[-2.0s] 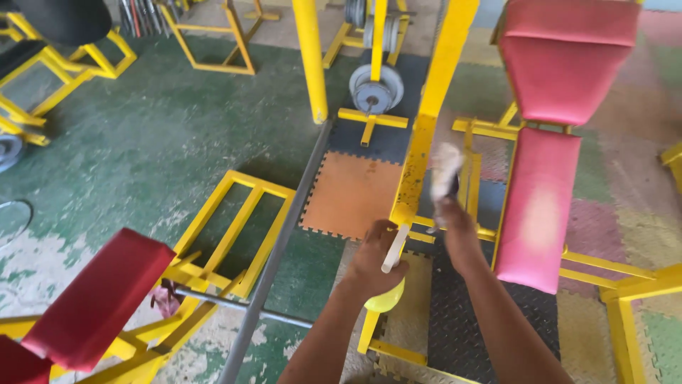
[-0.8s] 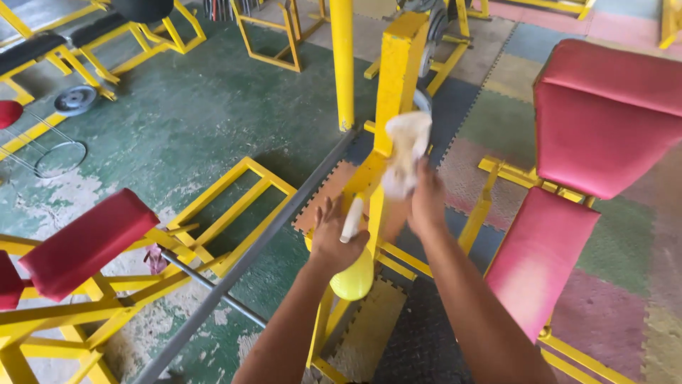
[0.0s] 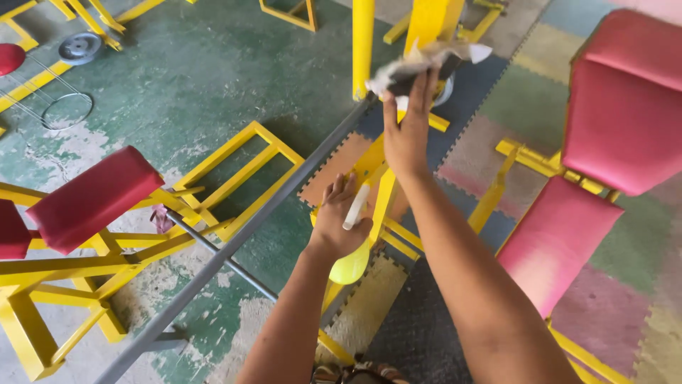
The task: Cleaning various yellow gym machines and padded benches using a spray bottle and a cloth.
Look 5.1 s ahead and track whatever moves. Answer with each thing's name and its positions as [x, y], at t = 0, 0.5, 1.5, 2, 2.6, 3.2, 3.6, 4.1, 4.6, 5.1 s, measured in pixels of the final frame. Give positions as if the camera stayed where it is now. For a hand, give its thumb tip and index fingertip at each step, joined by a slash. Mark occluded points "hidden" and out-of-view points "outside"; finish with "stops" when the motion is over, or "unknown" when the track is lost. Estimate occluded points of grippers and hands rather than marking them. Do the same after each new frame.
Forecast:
yellow spray bottle with white nozzle: [351, 252] [332, 248] [219, 192] [252, 169] [302, 116] [301, 112] [313, 127] [329, 141] stops
black and white cleaning cloth: [422, 70] [404, 126] [386, 146] [378, 142] [345, 155] [309, 169] [327, 164] [338, 175] [346, 194] [336, 231]
left hand: [365, 219]/[369, 190] [350, 217]/[357, 201] [242, 181]/[253, 169] [275, 158]/[293, 147] [309, 121]/[334, 117] [312, 119]/[327, 123] [320, 139]/[340, 141] [347, 150]/[366, 157] [341, 153]/[359, 156] [337, 152]/[350, 154]
right hand: [394, 89]/[422, 60] [389, 138]/[407, 114] [373, 169]/[389, 142] [366, 167]/[383, 144] [339, 175]/[354, 152] [294, 192]/[313, 174] [308, 167]/[321, 173] [344, 163]/[371, 159] [346, 191]/[365, 208] [318, 238]/[329, 251]

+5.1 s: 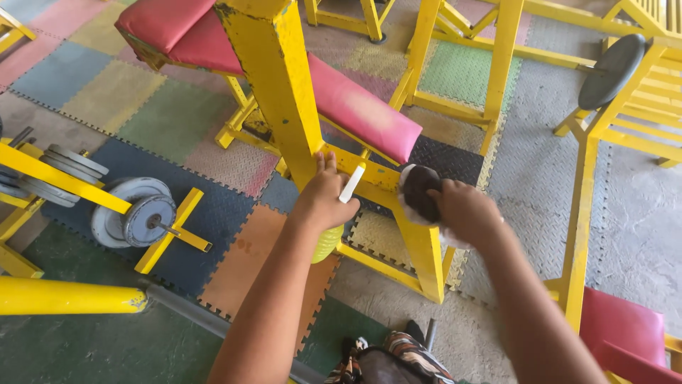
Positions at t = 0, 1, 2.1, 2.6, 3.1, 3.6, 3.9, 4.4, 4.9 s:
yellow spray bottle with white nozzle: [331, 228] [331, 223] [328, 236] [341, 238] [342, 241] [341, 256] [364, 272] [432, 296] [490, 326]
black and white cleaning cloth: [423, 197] [386, 183] [339, 157] [409, 194] [412, 202] [438, 208] [414, 252] [411, 253] [453, 263]
left hand: [352, 203]/[347, 194] [353, 194]/[351, 178] [345, 204]/[342, 188] [363, 203]/[358, 187] [362, 205]/[357, 193] [360, 228]/[359, 202] [373, 241]/[372, 215] [421, 275]/[415, 248] [492, 288]/[482, 268]
right hand: [438, 207]/[442, 199] [387, 184]/[395, 163] [346, 158]/[337, 152] [375, 208]/[381, 162] [410, 200]/[411, 189] [432, 220]/[420, 206] [412, 233]/[398, 237] [409, 235]/[395, 239] [456, 249]/[439, 253]

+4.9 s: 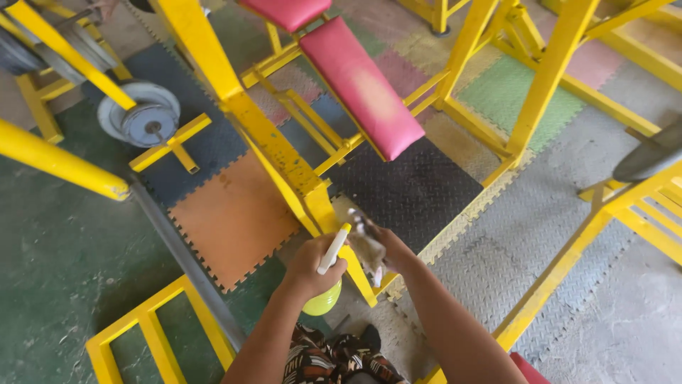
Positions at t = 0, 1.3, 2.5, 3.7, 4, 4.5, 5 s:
yellow spray bottle with white nozzle: [323, 288] [503, 175] [531, 19] outside outside outside outside
black and white cleaning cloth: [362, 239] [583, 152] outside outside outside outside outside
left hand: [342, 257]/[346, 238] [529, 161]/[537, 148] outside outside outside outside outside
right hand: [369, 226]/[355, 225] [602, 136]/[575, 126] outside outside outside outside outside

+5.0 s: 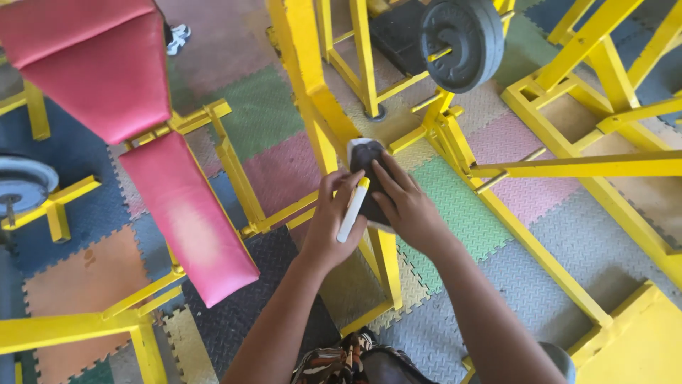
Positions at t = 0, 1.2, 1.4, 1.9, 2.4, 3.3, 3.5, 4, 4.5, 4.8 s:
yellow spray bottle with white nozzle: [350, 222] [351, 295] [343, 297] [314, 306] [336, 316] [344, 316] [345, 309] [342, 313] [331, 317] [333, 302]
black and white cleaning cloth: [369, 176] [402, 251] [403, 245] [369, 207] [388, 257] [426, 277] [435, 228] [395, 208] [358, 208] [409, 145]
left hand: [361, 218]/[359, 171] [362, 281]/[367, 253] [360, 279]/[364, 257] [334, 282]/[343, 262] [352, 291]/[361, 271] [363, 297]/[373, 278] [365, 292]/[373, 270] [365, 288]/[374, 265] [352, 285]/[358, 268] [351, 278]/[363, 260]
right hand: [376, 196]/[374, 161] [412, 247]/[403, 246] [410, 242]/[394, 238] [372, 238]/[367, 209] [388, 272]/[387, 248] [429, 289]/[418, 287] [440, 239]/[436, 235] [401, 216]/[391, 214] [365, 219]/[361, 195] [419, 190]/[413, 161]

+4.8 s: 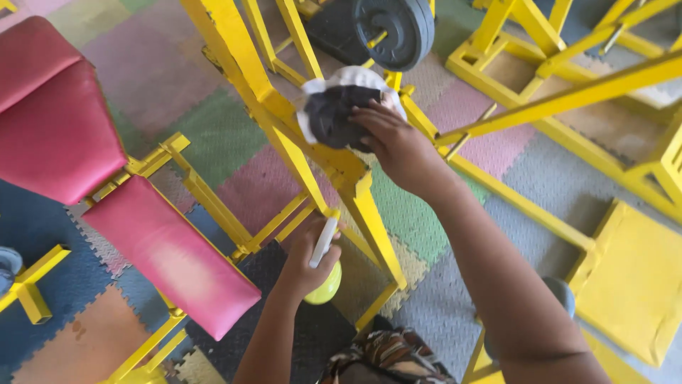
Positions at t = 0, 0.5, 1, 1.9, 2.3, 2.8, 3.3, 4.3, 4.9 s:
yellow spray bottle with white nozzle: [323, 273] [298, 271] [289, 291] [415, 244] [399, 228] [398, 222] [436, 152] [420, 116] [423, 102]
black and white cleaning cloth: [343, 110] [308, 136] [329, 163] [368, 169] [309, 136] [309, 128] [357, 117] [350, 90] [310, 45]
left hand: [333, 248]/[339, 229] [312, 246]/[323, 220] [301, 252]/[303, 232] [404, 199]/[388, 198] [393, 183]/[374, 188] [388, 176]/[369, 183] [423, 135]/[404, 139] [382, 81]/[373, 87] [391, 73]/[383, 79]
right hand: [363, 145]/[351, 122] [318, 160]/[317, 127] [345, 188]/[337, 161] [397, 177]/[373, 161] [329, 143]/[314, 126] [330, 136]/[312, 121] [377, 120]/[356, 110] [364, 100]/[352, 90] [330, 76]/[313, 51]

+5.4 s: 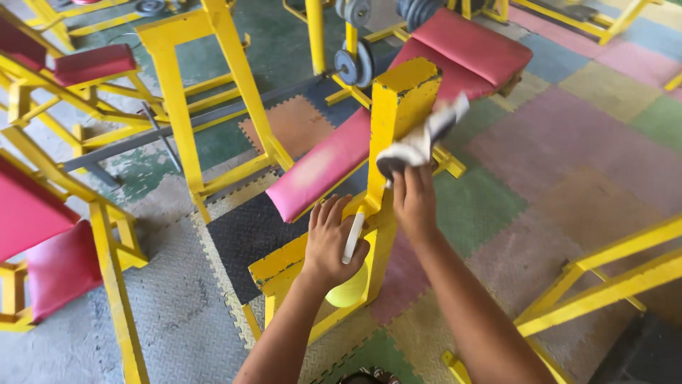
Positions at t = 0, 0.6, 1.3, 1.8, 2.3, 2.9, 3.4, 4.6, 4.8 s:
yellow spray bottle with white nozzle: [347, 276] [355, 287] [358, 292] [350, 298] [330, 290] [327, 276] [325, 281] [362, 291] [365, 297]
black and white cleaning cloth: [422, 141] [417, 199] [403, 233] [455, 136] [422, 78] [415, 75] [426, 175] [456, 198] [425, 243]
left hand: [364, 243]/[362, 223] [370, 262]/[369, 239] [369, 261]/[372, 242] [371, 261]/[372, 249] [351, 259]/[357, 249] [347, 250]/[353, 240] [346, 250]/[350, 239] [377, 266]/[382, 247] [379, 269]/[385, 249]
right hand: [397, 174]/[402, 162] [393, 222]/[409, 203] [408, 232]/[402, 222] [424, 160]/[451, 126] [431, 112]/[410, 79] [408, 111]/[428, 72] [440, 158]/[430, 159] [432, 224]/[429, 209] [414, 254]/[415, 240]

